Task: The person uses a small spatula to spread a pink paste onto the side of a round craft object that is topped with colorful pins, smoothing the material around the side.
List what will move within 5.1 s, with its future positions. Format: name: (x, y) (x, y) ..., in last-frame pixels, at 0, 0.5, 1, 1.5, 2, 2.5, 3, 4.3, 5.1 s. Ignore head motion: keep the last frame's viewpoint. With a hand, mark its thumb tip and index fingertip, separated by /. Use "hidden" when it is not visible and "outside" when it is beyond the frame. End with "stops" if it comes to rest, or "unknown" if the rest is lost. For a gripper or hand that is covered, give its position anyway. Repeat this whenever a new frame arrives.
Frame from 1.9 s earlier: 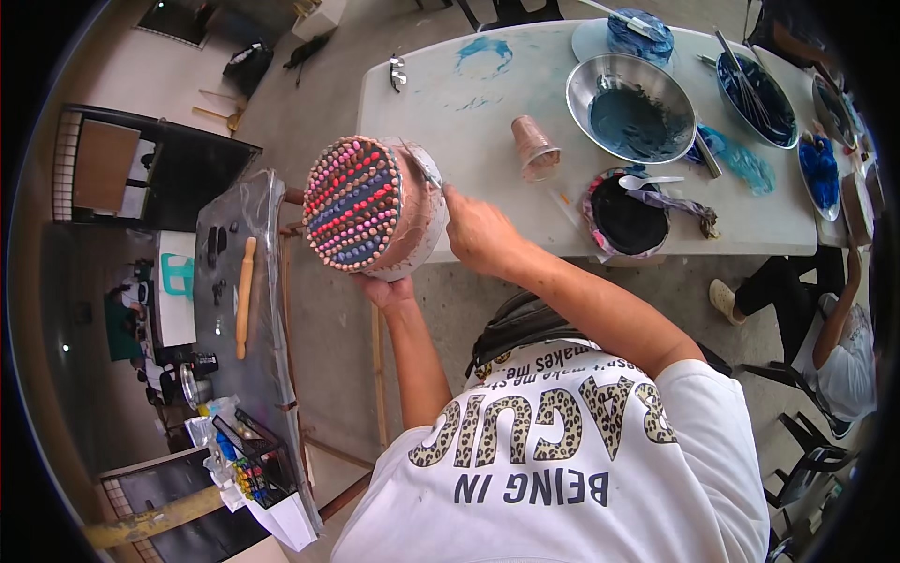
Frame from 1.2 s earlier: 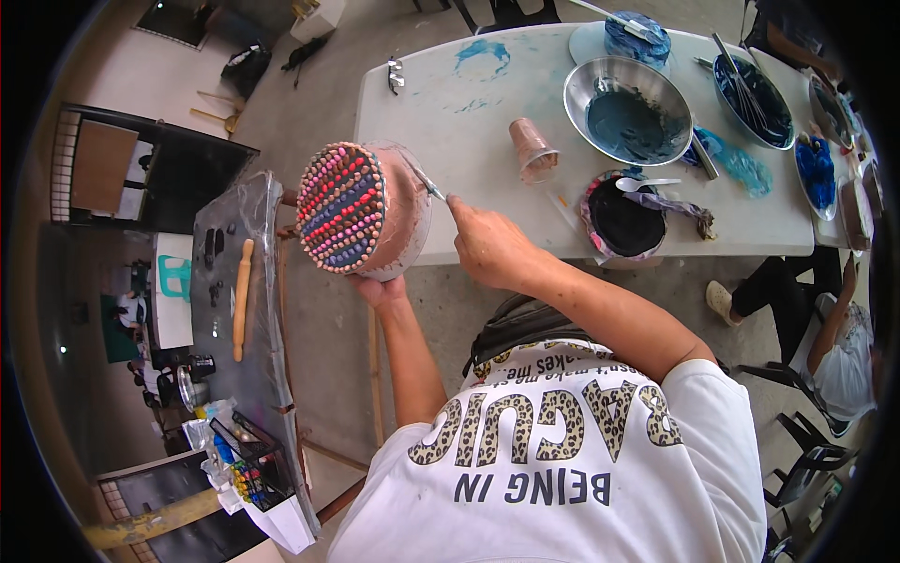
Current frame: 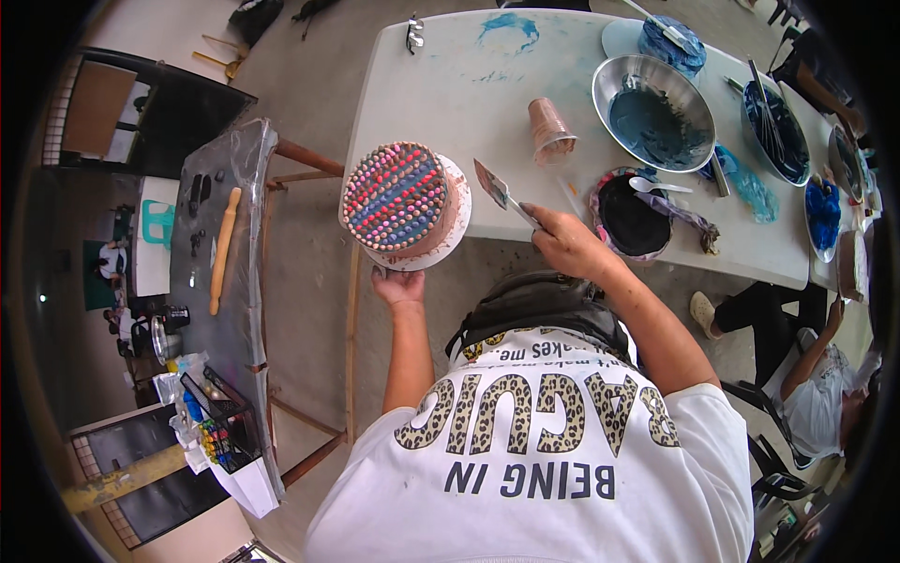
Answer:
round pink cake with colorful dots on a white board: (404, 203) (407, 210) (405, 210) (412, 189) (400, 181) stops
small spatula: (502, 193) (501, 199) (564, 194) (573, 188) (579, 196) (556, 183) (559, 149) (568, 167) (589, 176)
left hand: (369, 266)/(385, 245) (359, 259)/(385, 234) (361, 255)/(384, 231) (364, 237)/(410, 232) (407, 262)/(417, 283) (522, 154)/(512, 139) (509, 132)/(502, 130) (513, 136)/(504, 135) (468, 261)/(472, 262)
right hand: (541, 234)/(523, 209) (542, 233)/(524, 219) (594, 228)/(581, 215) (595, 219)/(585, 206) (603, 230)/(591, 216) (581, 209)/(571, 206) (576, 167)/(567, 161) (595, 203)/(586, 190) (629, 231)/(618, 222)

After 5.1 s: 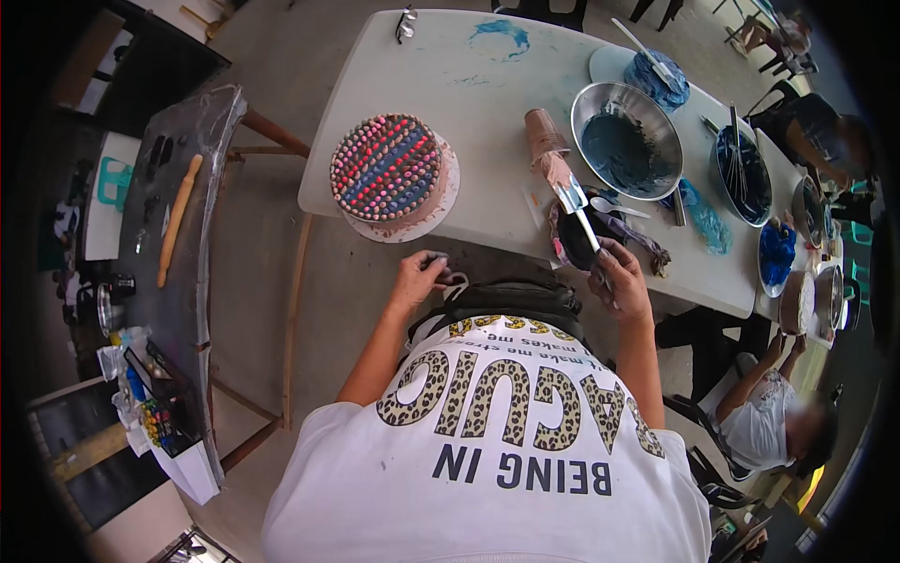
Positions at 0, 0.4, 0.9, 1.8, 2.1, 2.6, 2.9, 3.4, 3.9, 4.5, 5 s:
round pink cake with colorful dots on a white board: (392, 175) (392, 175) (388, 179) (361, 183) (355, 189) (361, 197) (366, 202) (369, 197) (372, 189) stops
small spatula: (571, 196) (540, 181) (535, 195) (475, 194) (460, 193) (465, 187) (454, 182) (445, 184) (456, 174) (452, 182) (444, 182)
left hand: (443, 258)/(446, 260) (360, 238)/(371, 233) (335, 225)/(362, 210) (326, 220)/(346, 204) (316, 232)/(335, 215) (305, 234)/(334, 211) (314, 232)/(337, 212) (319, 231)/(339, 213) (316, 224)/(340, 203) stops
right hand: (601, 249)/(590, 240) (577, 234)/(566, 228) (568, 248)/(558, 240) (518, 243)/(511, 233) (505, 242)/(495, 230) (521, 233)/(508, 220) (508, 225)/(497, 208) (492, 236)/(483, 214) (499, 226)/(491, 203) (503, 241)/(491, 214) (487, 241)/(478, 213)

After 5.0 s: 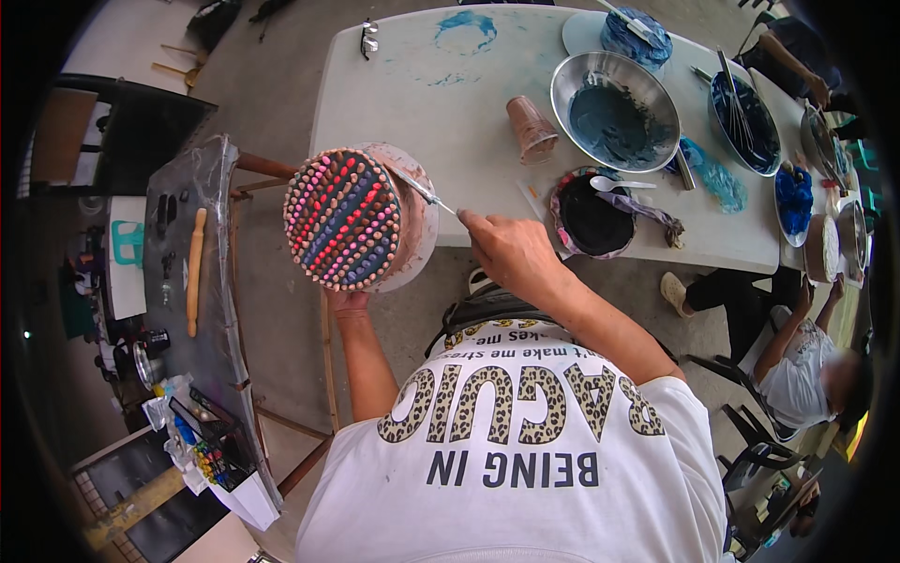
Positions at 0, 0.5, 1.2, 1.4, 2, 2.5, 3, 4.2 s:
round pink cake with colorful dots on a white board: (357, 218) (356, 215) (352, 207) (354, 203) (349, 194) stops
small spatula: (426, 193) (426, 186) (425, 176) (416, 178) (411, 170) (424, 164) (419, 194) (411, 153)
left hand: (323, 251)/(339, 228) (324, 248)/(341, 224) (319, 243)/(341, 216) (322, 239)/(342, 214) (316, 232)/(337, 205) (317, 234)/(336, 208) (313, 235)/(330, 209) (308, 229)/(330, 198)
right hand: (480, 244)/(466, 217) (480, 234)/(465, 208) (478, 231)/(464, 200) (470, 236)/(457, 205) (470, 229)/(454, 197) (482, 221)/(467, 188) (483, 251)/(465, 218) (459, 204)/(448, 181)

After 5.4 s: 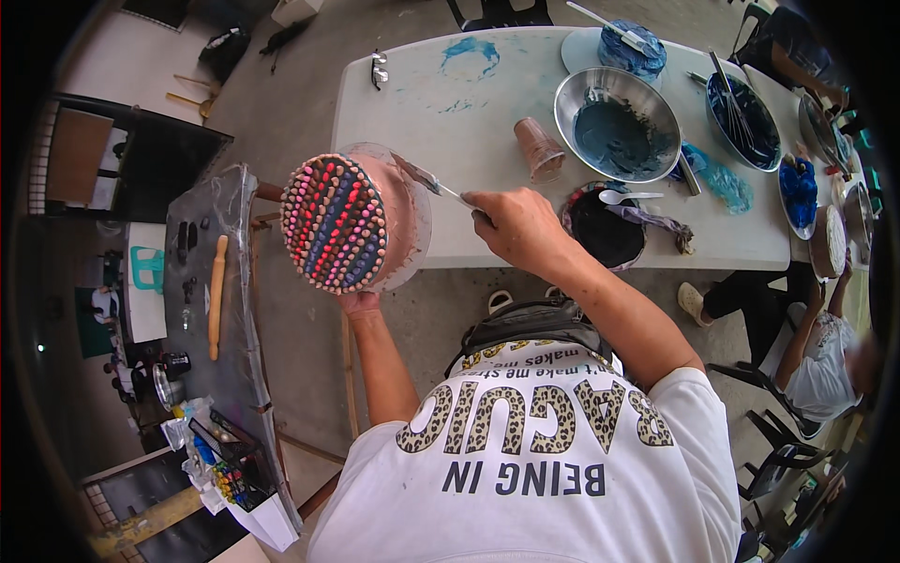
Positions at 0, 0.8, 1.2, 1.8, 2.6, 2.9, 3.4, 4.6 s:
round pink cake with colorful dots on a white board: (353, 221) (357, 215) (347, 206) (355, 199) (351, 205) (352, 201) hidden (359, 200)
small spatula: (429, 182) (432, 198) (409, 170) (413, 181) (416, 186) (410, 170) (419, 178) (418, 161)
left hand: (322, 256)/(339, 228) (325, 249)/(344, 221) (324, 247)/(341, 217) (331, 241)/(349, 211) stops
right hand: (483, 220)/(470, 202) (488, 240)/(472, 221) (461, 224)/(449, 201) (458, 242)/(446, 207) (468, 244)/(454, 212) (455, 226)/(442, 194) (469, 245)/(456, 210) (466, 217)/(452, 183)

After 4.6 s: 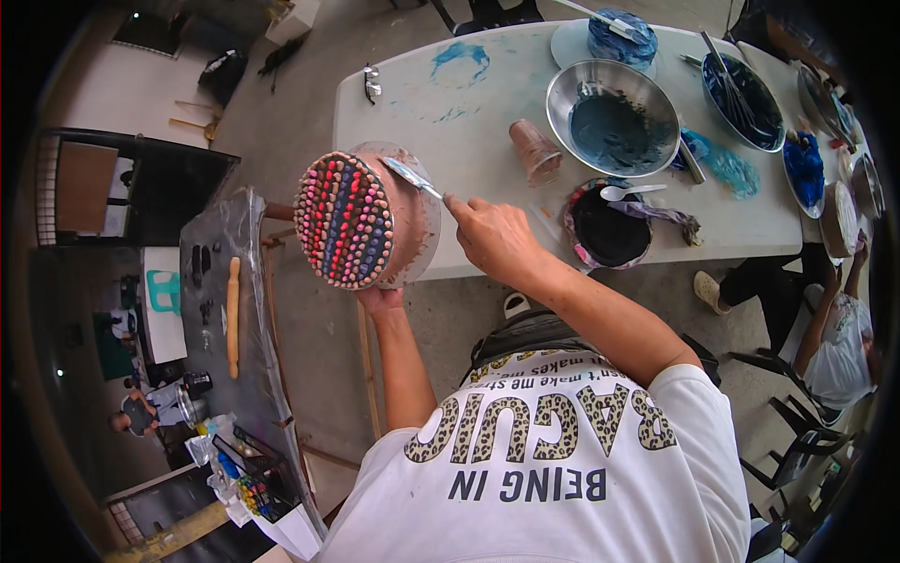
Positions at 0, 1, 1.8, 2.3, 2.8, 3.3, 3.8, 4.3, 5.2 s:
round pink cake with colorful dots on a white board: (364, 217) (361, 227) (360, 219) (359, 210) (360, 205) (357, 210) (352, 207) (363, 243) (387, 245)
small spatula: (415, 177) (432, 218) (425, 193) (417, 204) (420, 189) (418, 195) (412, 213) (459, 194) (482, 191)
left hand: (342, 258)/(356, 230) (339, 266)/(355, 237) (342, 260)/(358, 232) (338, 263)/(353, 227) (341, 265)/(356, 227) (344, 265)/(354, 227) (338, 258)/(356, 222) (337, 288)/(353, 260) (346, 285)/(374, 264)
right hand: (467, 228)/(451, 196) (502, 269)/(480, 236) (480, 248)/(462, 214) (468, 260)/(455, 228) (459, 235)/(451, 210) (462, 250)/(452, 219) (462, 267)/(450, 238) (505, 254)/(491, 225) (525, 255)/(512, 223)

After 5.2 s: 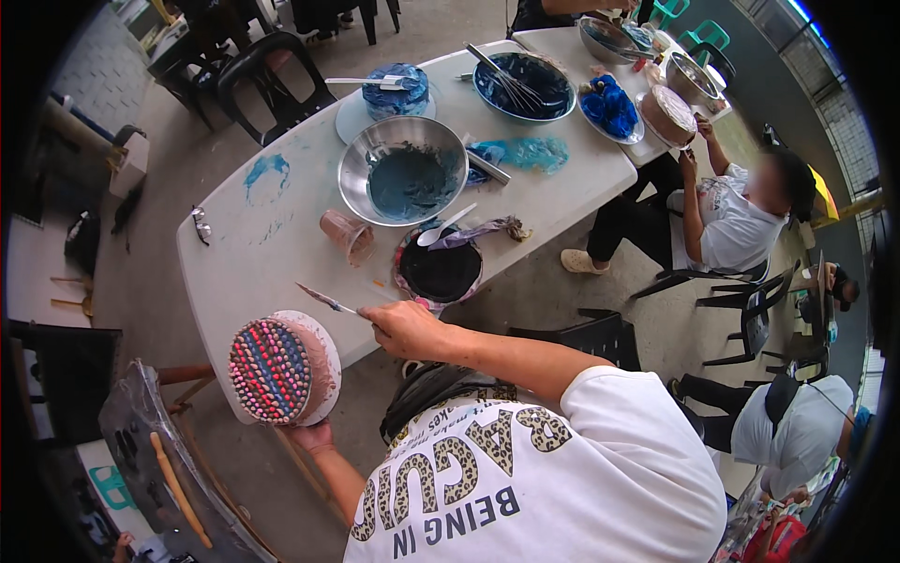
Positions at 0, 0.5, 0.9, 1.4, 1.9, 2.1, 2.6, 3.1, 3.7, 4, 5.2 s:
small spatula: (330, 301) (331, 300) (329, 290) (307, 314) (300, 319) (284, 312) (289, 322) (301, 321) (297, 322) stops
left hand: (270, 415)/(281, 388) (267, 416)/(274, 389) (268, 411)/(272, 383) (267, 401)/(269, 374) stops
right hand: (382, 331)/(362, 313) (380, 331)/(362, 312) (382, 319)/(364, 301) (361, 339)/(340, 321) (350, 349)/(330, 327) (343, 347)/(321, 322) (351, 348)/(325, 327) (357, 347)/(335, 327) (352, 347)/(329, 328) (347, 341)/(324, 318) (349, 340)/(325, 321)

